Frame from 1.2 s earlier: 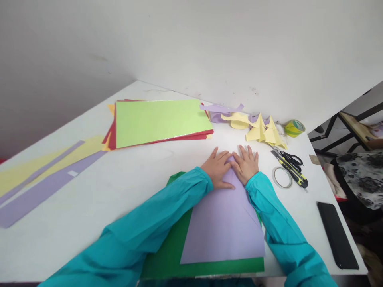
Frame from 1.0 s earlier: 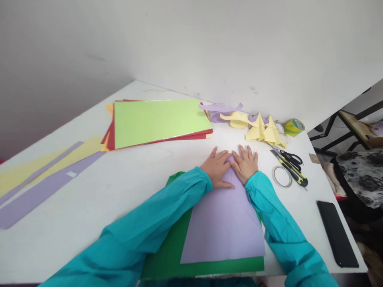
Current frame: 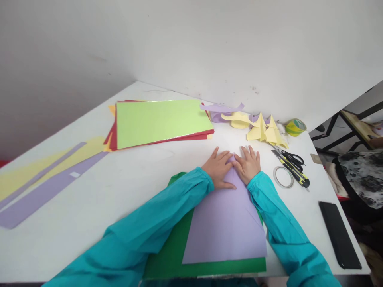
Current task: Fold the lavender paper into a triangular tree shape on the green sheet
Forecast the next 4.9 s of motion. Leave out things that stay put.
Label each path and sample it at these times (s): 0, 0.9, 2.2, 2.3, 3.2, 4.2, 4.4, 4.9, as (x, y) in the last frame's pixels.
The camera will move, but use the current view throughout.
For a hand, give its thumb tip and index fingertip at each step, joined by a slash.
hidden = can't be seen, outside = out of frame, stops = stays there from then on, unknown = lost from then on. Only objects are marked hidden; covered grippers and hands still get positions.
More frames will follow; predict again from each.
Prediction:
left hand: (234, 189)/(234, 162) (234, 187)/(235, 162) (235, 187)/(235, 163) (235, 188)/(235, 163) (235, 188)/(235, 164) (223, 170)/(212, 167) (221, 170)/(212, 166) (218, 170)/(214, 169)

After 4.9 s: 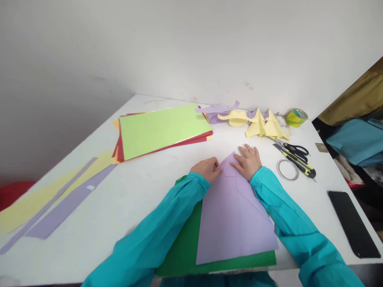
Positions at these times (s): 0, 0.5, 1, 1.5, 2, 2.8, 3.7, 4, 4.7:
left hand: (220, 169)/(217, 169) (218, 167)/(217, 168) (229, 186)/(229, 164) (232, 186)/(233, 159) (228, 188)/(236, 166) (234, 183)/(236, 167) (232, 180)/(236, 166) (235, 181)/(237, 166) (237, 183)/(237, 166)

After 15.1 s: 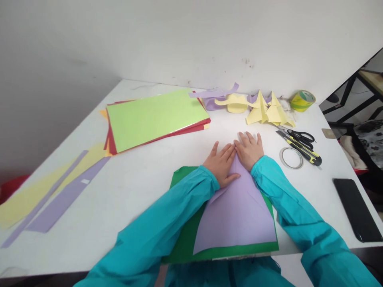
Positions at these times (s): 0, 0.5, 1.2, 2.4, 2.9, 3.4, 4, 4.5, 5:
left hand: (240, 174)/(236, 150) (240, 174)/(236, 151) (240, 174)/(235, 154) (234, 172)/(235, 159) (238, 176)/(235, 161) (238, 177)/(235, 160) (224, 171)/(230, 163) (220, 175)/(228, 167) (215, 186)/(224, 177)

